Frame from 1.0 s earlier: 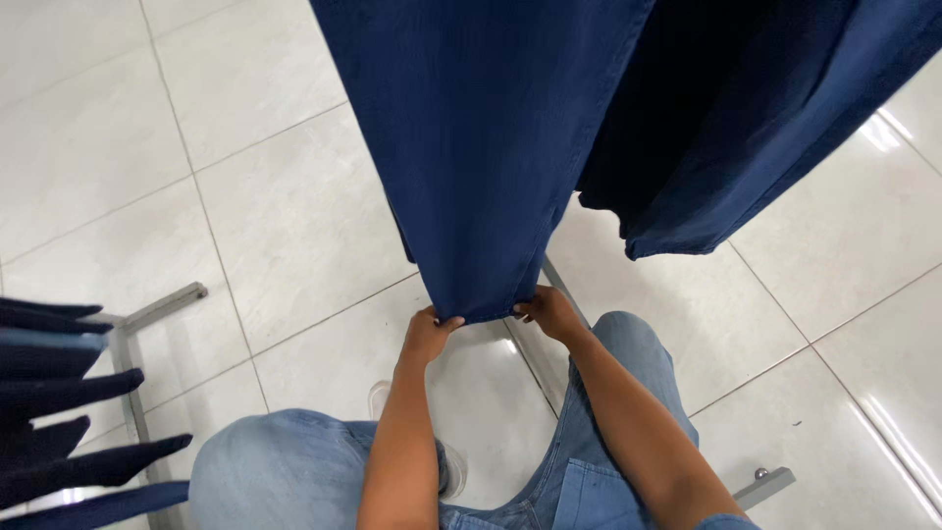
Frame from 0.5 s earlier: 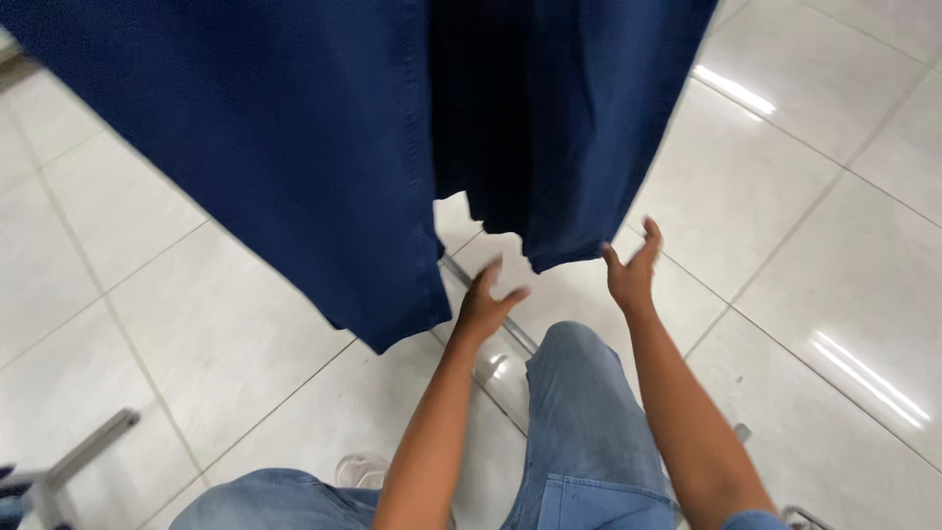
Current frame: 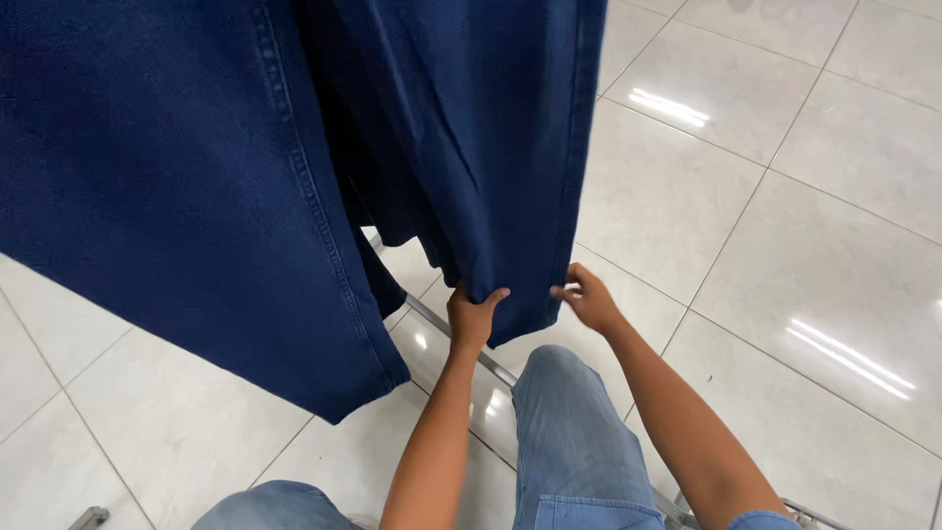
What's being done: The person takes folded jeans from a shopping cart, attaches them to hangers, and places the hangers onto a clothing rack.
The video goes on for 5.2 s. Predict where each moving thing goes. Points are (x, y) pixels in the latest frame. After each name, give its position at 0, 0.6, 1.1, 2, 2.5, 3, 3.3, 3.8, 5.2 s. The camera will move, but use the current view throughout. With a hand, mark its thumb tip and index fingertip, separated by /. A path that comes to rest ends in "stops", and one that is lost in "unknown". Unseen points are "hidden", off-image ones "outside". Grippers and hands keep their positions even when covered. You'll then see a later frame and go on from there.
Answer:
dark blue jeans: (353, 103) (344, 99) (353, 91) outside outside outside outside outside outside
left hand: (509, 287)/(483, 283) (504, 330)/(486, 335) (481, 282)/(473, 271) (450, 120)/(451, 140) (402, 34)/(412, 88) outside outside outside (382, 44)/(372, 69)
right hand: (550, 293)/(559, 280) (533, 330)/(537, 327) (525, 282)/(538, 261) (564, 116)/(567, 107) (573, 37)/(566, 49) outside outside outside (516, 3)/(534, 18)

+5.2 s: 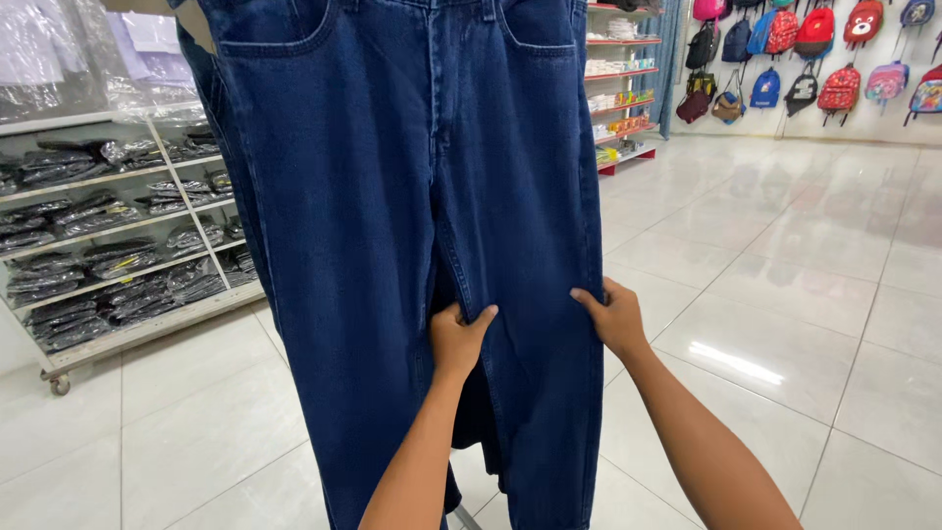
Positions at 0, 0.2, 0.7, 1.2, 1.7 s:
left hand: (494, 302)/(485, 314) (502, 317)/(493, 320) (499, 328)/(492, 341) (498, 340)/(491, 350) (499, 377)/(486, 384)
right hand: (576, 286)/(588, 294) (568, 298)/(580, 305) (567, 321)/(578, 332) (551, 337)/(567, 338) (568, 350)/(577, 353)

